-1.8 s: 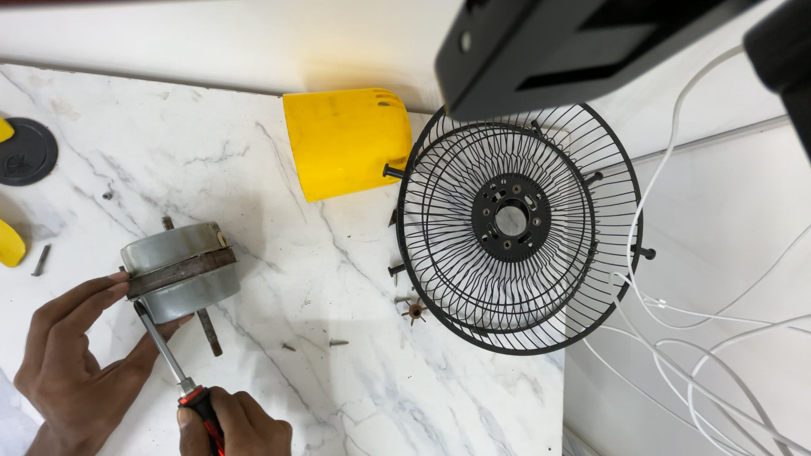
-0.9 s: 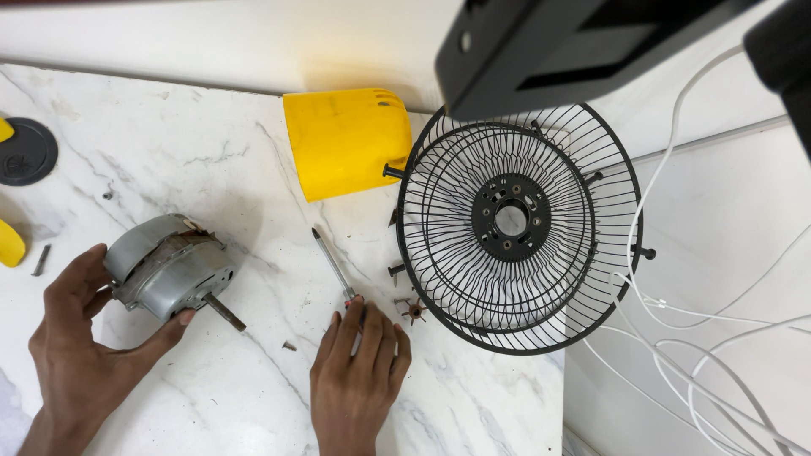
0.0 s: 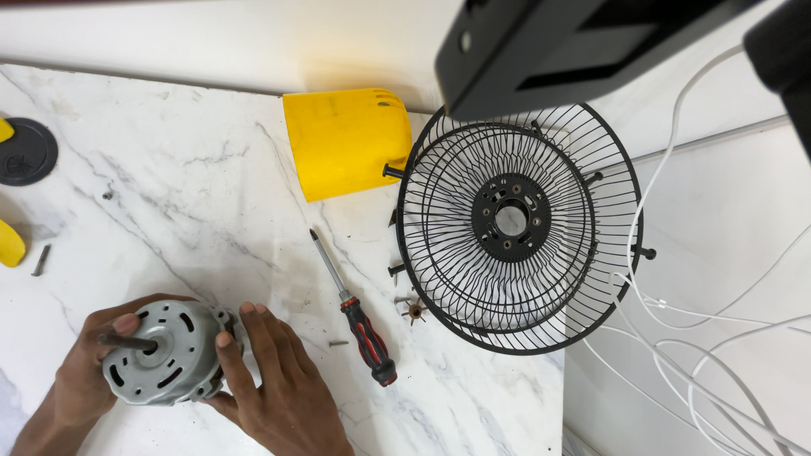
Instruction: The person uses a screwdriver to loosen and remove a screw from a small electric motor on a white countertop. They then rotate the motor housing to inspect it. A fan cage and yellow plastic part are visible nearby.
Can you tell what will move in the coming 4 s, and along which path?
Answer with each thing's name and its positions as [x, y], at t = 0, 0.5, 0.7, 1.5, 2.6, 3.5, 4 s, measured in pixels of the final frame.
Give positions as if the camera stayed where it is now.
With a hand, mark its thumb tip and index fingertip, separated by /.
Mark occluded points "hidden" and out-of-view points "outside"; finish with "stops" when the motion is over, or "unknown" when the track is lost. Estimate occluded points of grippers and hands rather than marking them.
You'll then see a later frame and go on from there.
gray electric fan motor: [165, 353] [207, 369] [215, 359] [207, 330] stops
long metal screw: [42, 260] [42, 260] [42, 260] [42, 260] hidden [76, 213] [75, 324]
left hand: [132, 348]/[141, 312] [121, 328]/[186, 328] [152, 352]/[169, 316] [164, 369]/[167, 291] [47, 260]/[44, 260] [83, 218]/[99, 201] [61, 306]/[72, 296]
right hand: [197, 407]/[226, 332] [191, 429]/[248, 342] [197, 406]/[269, 329] [193, 378]/[267, 311] [255, 349]/[267, 342] [257, 358]/[267, 349] [179, 417]/[189, 413]

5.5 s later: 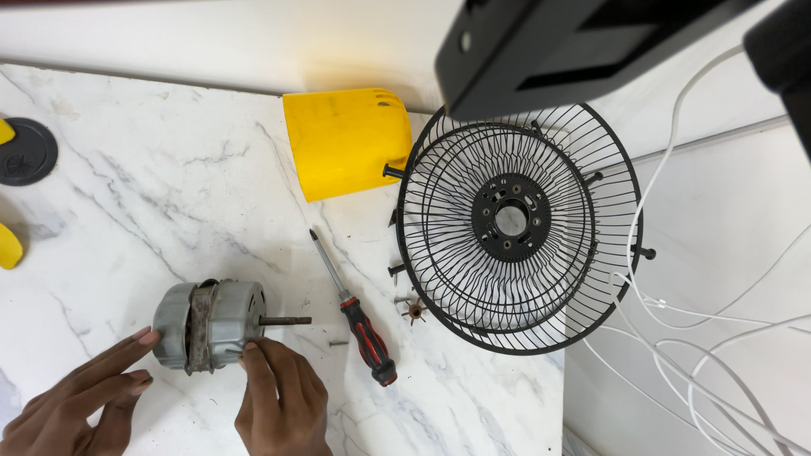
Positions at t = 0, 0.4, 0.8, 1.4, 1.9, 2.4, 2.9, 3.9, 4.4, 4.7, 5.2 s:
gray electric fan motor: [209, 326] [208, 329] [208, 325] [205, 329] [197, 332] [196, 332] [202, 330] [202, 331] [191, 340] [193, 342] [188, 345]
long metal screw: hidden [219, 364] [220, 378] hidden hidden hidden hidden [179, 406] hidden hidden hidden
left hand: [131, 380]/[132, 370] [173, 381]/[170, 376] [180, 380]/[171, 375] [169, 390]/[173, 381] [153, 377]/[144, 367] [116, 331]/[113, 310] [137, 385]/[156, 302] [189, 384]/[157, 304] [192, 401]/[160, 312] [214, 391]/[180, 356] [212, 389]/[176, 360]
right hand: [245, 357]/[252, 347] [234, 368]/[236, 364] [231, 372]/[235, 367] [211, 372]/[228, 368] [193, 387]/[218, 380] [194, 385]/[215, 376] [202, 374]/[220, 367] [183, 414]/[210, 405] [208, 386]/[211, 391] [210, 375]/[216, 375] [204, 375]/[209, 377]

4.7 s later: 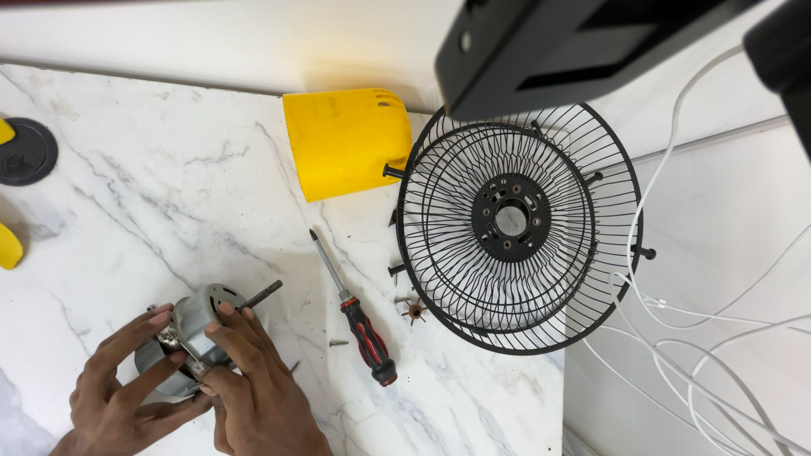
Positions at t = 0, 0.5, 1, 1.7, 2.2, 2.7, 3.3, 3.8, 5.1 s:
gray electric fan motor: [194, 343] [189, 347] [193, 349] [187, 347] [175, 350] [170, 366] [168, 381] [172, 383] [169, 359]
left hand: [215, 392]/[181, 357] [213, 390]/[177, 361] [223, 400]/[185, 350] [207, 388]/[180, 347] [185, 394]/[165, 345] [167, 420]/[157, 359] [174, 442]/[144, 368] [164, 405]/[136, 366] [192, 412]/[127, 342]
right hand: [211, 377]/[217, 376] [204, 376]/[210, 379] [218, 368]/[215, 366] [277, 335]/[281, 329] [235, 358]/[262, 328] [167, 429]/[227, 317] [173, 423]/[191, 346] [169, 442]/[186, 379] [177, 412]/[229, 326]

